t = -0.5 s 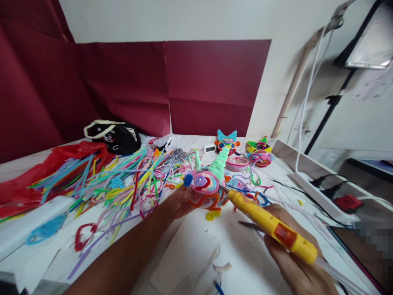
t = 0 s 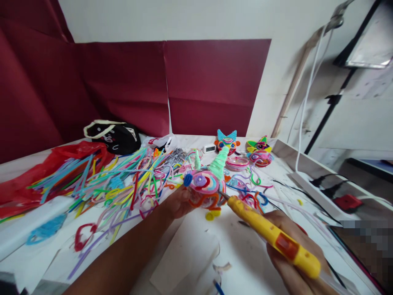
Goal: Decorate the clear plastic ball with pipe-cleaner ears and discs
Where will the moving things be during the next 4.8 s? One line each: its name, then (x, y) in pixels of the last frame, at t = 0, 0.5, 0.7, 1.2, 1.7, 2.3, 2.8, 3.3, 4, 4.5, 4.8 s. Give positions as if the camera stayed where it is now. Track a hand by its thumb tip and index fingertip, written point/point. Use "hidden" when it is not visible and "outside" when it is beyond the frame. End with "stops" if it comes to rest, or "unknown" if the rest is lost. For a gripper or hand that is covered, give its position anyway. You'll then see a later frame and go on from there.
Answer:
plastic ball decorated with green pipe-cleaner ears: (204, 187) (205, 186) (206, 187) (202, 180) (202, 179) (202, 178) (200, 175) (205, 180) (207, 182) (209, 182) (211, 183)
yellow hot glue gun: (275, 237) (269, 242) (266, 244) (271, 239) (240, 239) (242, 246) stops
yellow pipe-cleaner disc: (216, 212) (216, 212) (216, 212) (216, 212) (216, 212) (216, 211) (222, 200) (233, 183) stops
left hand: (190, 194)/(205, 187) (190, 195)/(208, 185) (191, 196)/(208, 184) (189, 189)/(203, 179) (190, 187)/(201, 180) (190, 188)/(201, 178) (188, 185)/(198, 176) (192, 189)/(203, 180) (194, 191)/(205, 184) (198, 193)/(208, 176) (203, 194)/(213, 178)

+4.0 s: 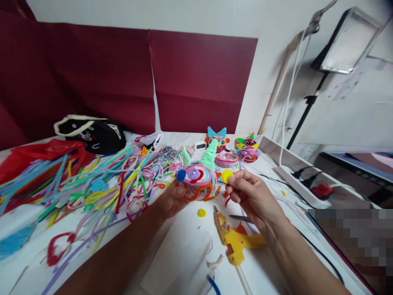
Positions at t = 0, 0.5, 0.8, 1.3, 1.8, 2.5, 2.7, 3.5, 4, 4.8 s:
yellow pipe-cleaner disc: (227, 176) (228, 176) (226, 175) (226, 175) (225, 176) (226, 176) (225, 176) (223, 175) (217, 170) (228, 168)
left hand: (186, 189)/(196, 181) (189, 191)/(199, 174) (195, 192)/(205, 176) (200, 195)/(205, 171) (203, 198)/(207, 176) (203, 197)/(207, 171) (204, 197)/(206, 170) (202, 195)/(202, 170) (200, 188)/(201, 167) (207, 188)/(204, 165)
right hand: (227, 179)/(232, 180) (226, 178)/(230, 178) (225, 177)/(230, 179) (225, 176)/(230, 180) (225, 179)/(229, 183) (224, 177)/(230, 182) (224, 178)/(230, 181) (239, 171)/(235, 174) (230, 176)/(231, 175) (209, 193)/(212, 176)

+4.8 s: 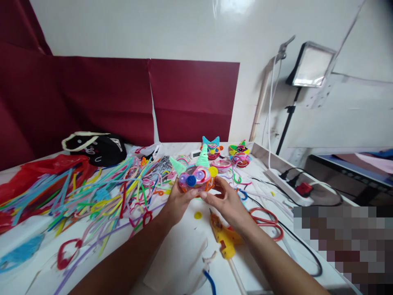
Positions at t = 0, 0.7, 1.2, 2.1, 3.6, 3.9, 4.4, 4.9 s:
plastic ball decorated with green pipe-cleaner ears: (196, 179) (209, 180) (211, 184) (186, 176) (188, 182) (190, 183) (188, 187) (189, 187)
yellow hot glue gun: (225, 238) (225, 238) (225, 238) (225, 238) (231, 236) (227, 234) (195, 225) (187, 217)
yellow pipe-cleaner disc: (213, 171) (230, 173) (231, 176) (202, 167) (203, 173) (203, 173) hidden hidden
left hand: (199, 190)/(197, 171) (213, 194)/(208, 174) (213, 197)/(207, 176) (191, 185)/(179, 169) (196, 189)/(183, 175) (197, 190)/(185, 180) (197, 190)/(182, 176) unknown
right hand: (201, 193)/(205, 180) (214, 195)/(216, 183) (216, 198)/(218, 189) (246, 237)/(230, 220) (249, 237)/(232, 226) (242, 241)/(224, 221) (204, 231)/(195, 213) (198, 222)/(188, 213)

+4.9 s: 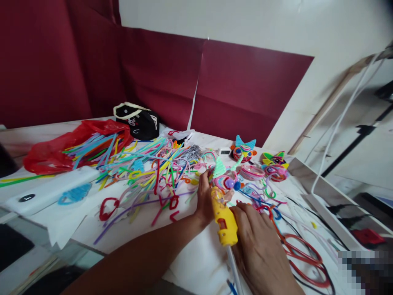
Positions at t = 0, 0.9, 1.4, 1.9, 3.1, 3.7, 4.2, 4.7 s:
right hand: (239, 227)/(227, 213) (239, 224)/(229, 217) (239, 223)/(230, 217) (240, 226)/(231, 221) stops

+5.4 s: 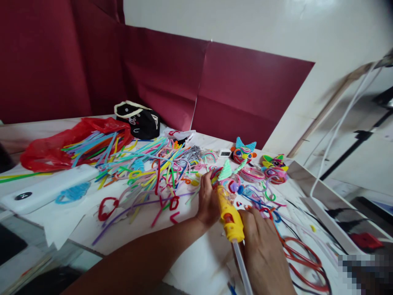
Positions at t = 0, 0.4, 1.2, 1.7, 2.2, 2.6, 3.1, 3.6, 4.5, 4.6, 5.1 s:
plastic ball decorated with green pipe-cleaner ears: (228, 186) (229, 186) (229, 186) (229, 186) (229, 186) (229, 186) (230, 186) (230, 186) (225, 181) (223, 179) (229, 180)
yellow hot glue gun: (230, 216) (229, 218) (230, 215) (229, 217) (233, 223) (232, 218) (230, 219) (231, 219) (279, 248) (284, 248) (259, 248)
left hand: (228, 193)/(216, 170) (229, 194)/(218, 170) (229, 194)/(217, 170) (228, 194)/(218, 170) (227, 194)/(215, 170) (233, 195)/(216, 170) (223, 192)/(216, 171) (226, 193)/(216, 170) (235, 191)/(216, 169) (236, 190)/(217, 169) (242, 191)/(224, 175)
right hand: (240, 229)/(233, 223) (239, 232)/(233, 227) (240, 230)/(234, 225) (240, 232)/(233, 227) (237, 235)/(233, 226) (241, 231)/(234, 224) (244, 232)/(234, 218) (241, 232)/(235, 219) (283, 262)/(277, 232) (296, 268)/(281, 236) (275, 260)/(258, 241)

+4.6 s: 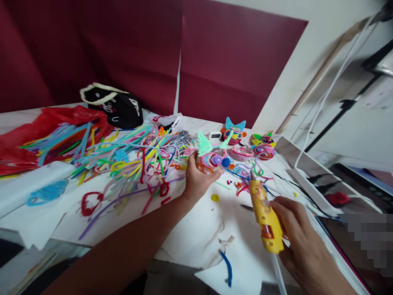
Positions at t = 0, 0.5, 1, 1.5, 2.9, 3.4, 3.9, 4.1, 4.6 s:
plastic ball decorated with green pipe-cleaner ears: (211, 161) (215, 162) (213, 160) (212, 161) (201, 151) stops
yellow hot glue gun: (266, 218) (245, 220) (243, 225) stops
yellow pipe-cleaner disc: (215, 197) (215, 197) (215, 197) (215, 200) (222, 140) (218, 193) stops
left hand: (223, 170)/(204, 152) (229, 171)/(211, 157) (225, 168)/(207, 153) (223, 170)/(204, 151) (212, 157)/(193, 143) unknown
right hand: (277, 231)/(265, 207) (260, 227)/(246, 213) (224, 198)/(221, 200) (217, 196)/(218, 201) (221, 133)/(221, 141) (221, 170)/(214, 174) (218, 168)/(218, 165) (214, 167)/(214, 164) (217, 164)/(217, 163)

